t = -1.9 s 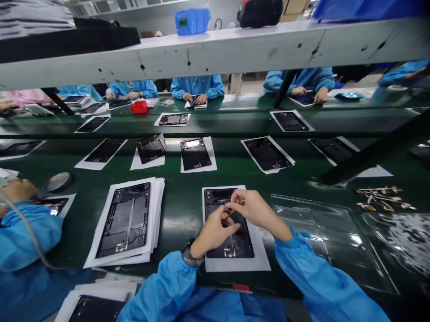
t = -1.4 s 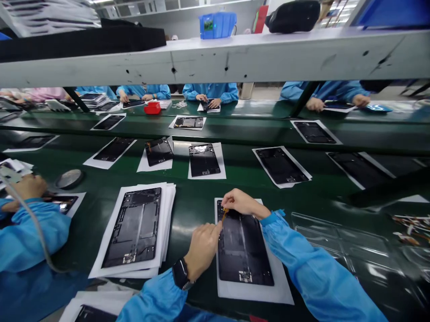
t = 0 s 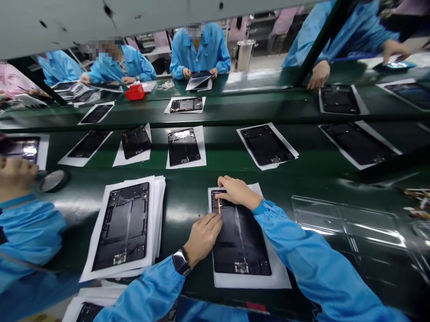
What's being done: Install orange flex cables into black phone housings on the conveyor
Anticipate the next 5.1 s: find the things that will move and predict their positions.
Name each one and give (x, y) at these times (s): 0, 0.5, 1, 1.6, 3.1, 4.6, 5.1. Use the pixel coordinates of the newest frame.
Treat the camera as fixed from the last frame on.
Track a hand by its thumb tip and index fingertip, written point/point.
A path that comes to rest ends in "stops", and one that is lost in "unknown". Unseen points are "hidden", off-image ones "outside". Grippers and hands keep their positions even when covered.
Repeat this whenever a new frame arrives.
black device housing on white sheet: (136, 141) (136, 141) (136, 141) (136, 141) (136, 141) (148, 137) (180, 146)
orange flex cable: (219, 205) (221, 204) (219, 208) (159, 140) stops
small brown pressing tool: hidden hidden (234, 221) (215, 227) hidden hidden hidden
left hand: (219, 226)/(222, 222) (223, 228)/(224, 223) (217, 235)/(222, 227) (215, 233)/(213, 208) (217, 238)/(214, 210) (168, 123)/(162, 122) unknown
right hand: (217, 196)/(221, 188) (217, 196)/(221, 187) (233, 218)/(237, 220) (220, 227)/(217, 229) (221, 228)/(221, 230) unknown

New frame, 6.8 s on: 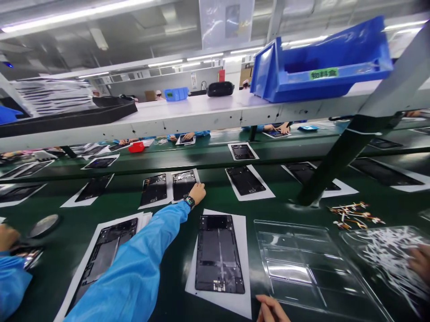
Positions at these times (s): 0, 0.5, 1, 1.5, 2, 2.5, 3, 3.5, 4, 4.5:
black device housing on white sheet: (184, 184) (187, 183) (155, 186) stops
orange flex cable: hidden (307, 254) (282, 256) (254, 258) (196, 236) (197, 232) (197, 234) (199, 235) stops
left hand: (206, 195)/(204, 192) (189, 201)/(189, 197) (213, 214)/(214, 214) (245, 266)/(238, 231) (192, 252)/(197, 250) (197, 245)/(201, 244) (195, 248)/(201, 243) (197, 247)/(201, 244) (195, 248)/(200, 246) (200, 255)/(205, 251)

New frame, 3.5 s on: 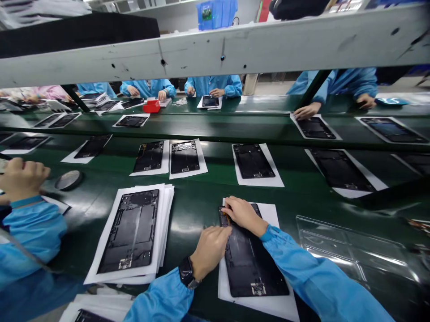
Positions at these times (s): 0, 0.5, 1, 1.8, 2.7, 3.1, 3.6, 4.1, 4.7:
small brown pressing tool: hidden hidden hidden hidden (247, 246) (243, 241) (229, 243) hidden hidden
left hand: (227, 234)/(232, 232) (227, 236)/(232, 234) (231, 243)/(236, 239) (233, 246)/(236, 241) (226, 250)/(236, 242) (225, 252)/(236, 244) (229, 261)/(227, 224) stops
right hand: (223, 208)/(227, 209) (225, 214)/(228, 210) (225, 214)/(232, 208) (225, 212)/(231, 207) (247, 238)/(249, 244) (247, 244)/(242, 241) (233, 245)/(231, 249) (229, 245)/(229, 248) (228, 245)/(229, 247)

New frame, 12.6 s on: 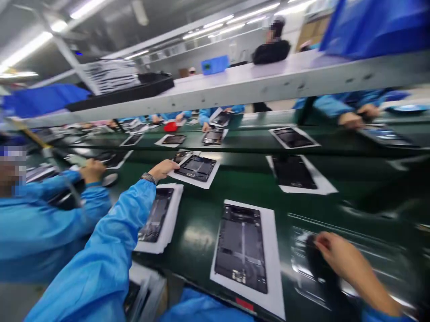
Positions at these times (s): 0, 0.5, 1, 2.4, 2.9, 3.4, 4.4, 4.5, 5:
orange flex cable: hidden hidden (321, 256) (225, 214) (226, 213) (227, 215) (227, 216) (227, 214) (227, 213)

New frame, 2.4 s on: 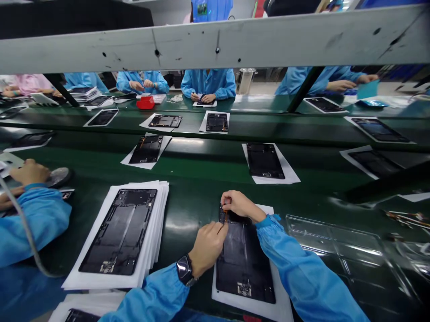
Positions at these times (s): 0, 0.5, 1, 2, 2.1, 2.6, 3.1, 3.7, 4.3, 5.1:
small brown pressing tool: hidden hidden hidden hidden hidden (250, 230) (237, 238) (224, 240) (221, 237) (247, 245)
left hand: (225, 231)/(229, 228) (224, 233)/(230, 227) (224, 233)/(230, 231) (229, 241)/(231, 236) (231, 242)/(232, 235) (224, 242)/(231, 233) (221, 248)/(229, 243) (223, 261)/(225, 216) (222, 261)/(225, 216) (232, 232)/(233, 213)
right hand: (225, 208)/(223, 207) (224, 209)/(229, 201) (223, 212)/(228, 204) (227, 208)/(232, 202) (232, 205)/(232, 202) (250, 227)/(251, 230) (240, 240)/(235, 237) (229, 242)/(225, 239) (222, 240)/(222, 244) (247, 254)/(244, 245)

